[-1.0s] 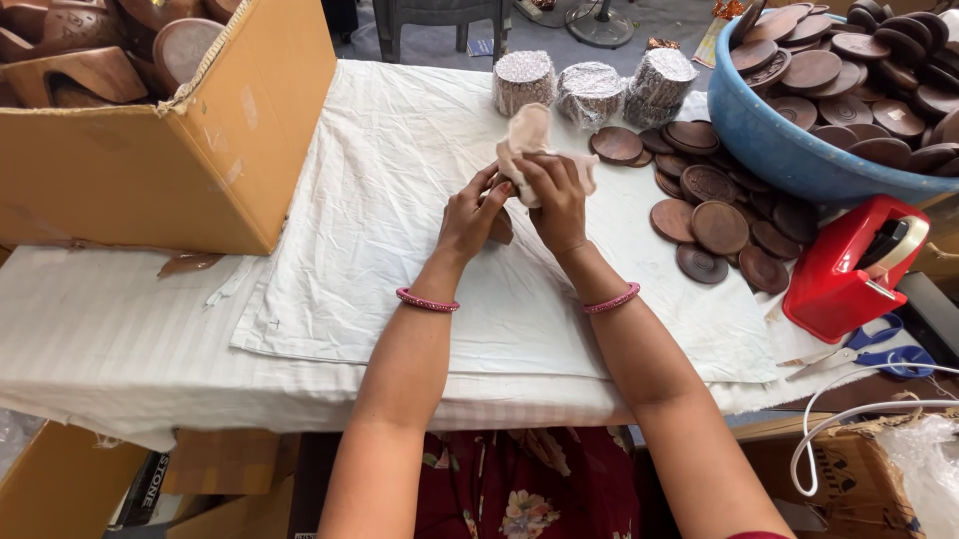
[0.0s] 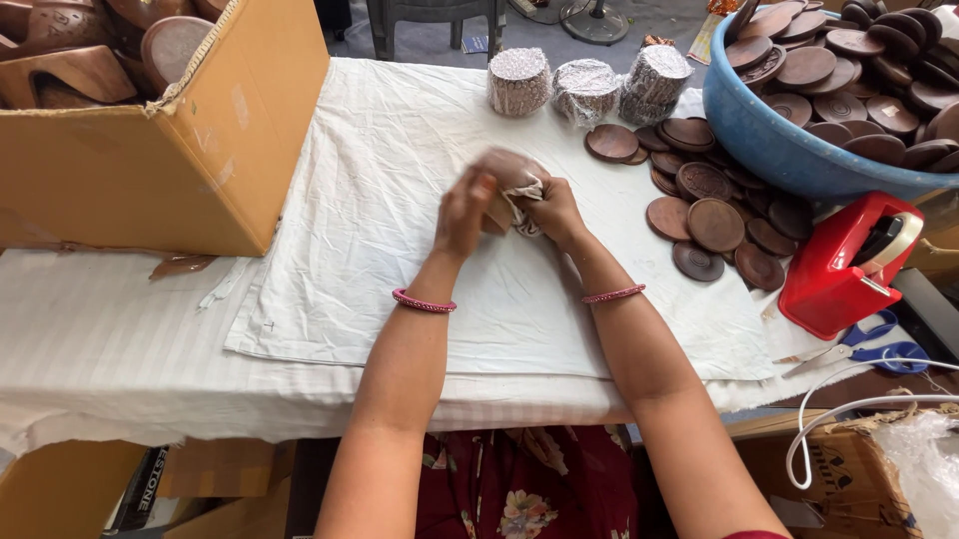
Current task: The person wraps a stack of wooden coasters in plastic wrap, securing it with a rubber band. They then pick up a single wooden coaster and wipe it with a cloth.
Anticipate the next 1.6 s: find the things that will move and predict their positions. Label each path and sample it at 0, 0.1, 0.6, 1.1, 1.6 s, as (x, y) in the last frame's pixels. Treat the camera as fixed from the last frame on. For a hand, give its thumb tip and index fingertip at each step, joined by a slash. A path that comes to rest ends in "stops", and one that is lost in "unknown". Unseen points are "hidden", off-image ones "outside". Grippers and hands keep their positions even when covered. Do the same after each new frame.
brown wooden coaster holder: (502, 183) (466, 168) (508, 206) (510, 192) (501, 222)
pale wiping cloth: (523, 202) (517, 190) (518, 155) (522, 156) (506, 165)
left hand: (490, 179)/(496, 154) (456, 171)/(458, 134) (502, 180)/(500, 150) (530, 205)/(512, 151) (510, 215)/(511, 187)
right hand: (512, 197)/(510, 188) (519, 183)/(512, 181) (527, 176)/(530, 158) (524, 190)/(530, 162) (515, 191)/(507, 165)

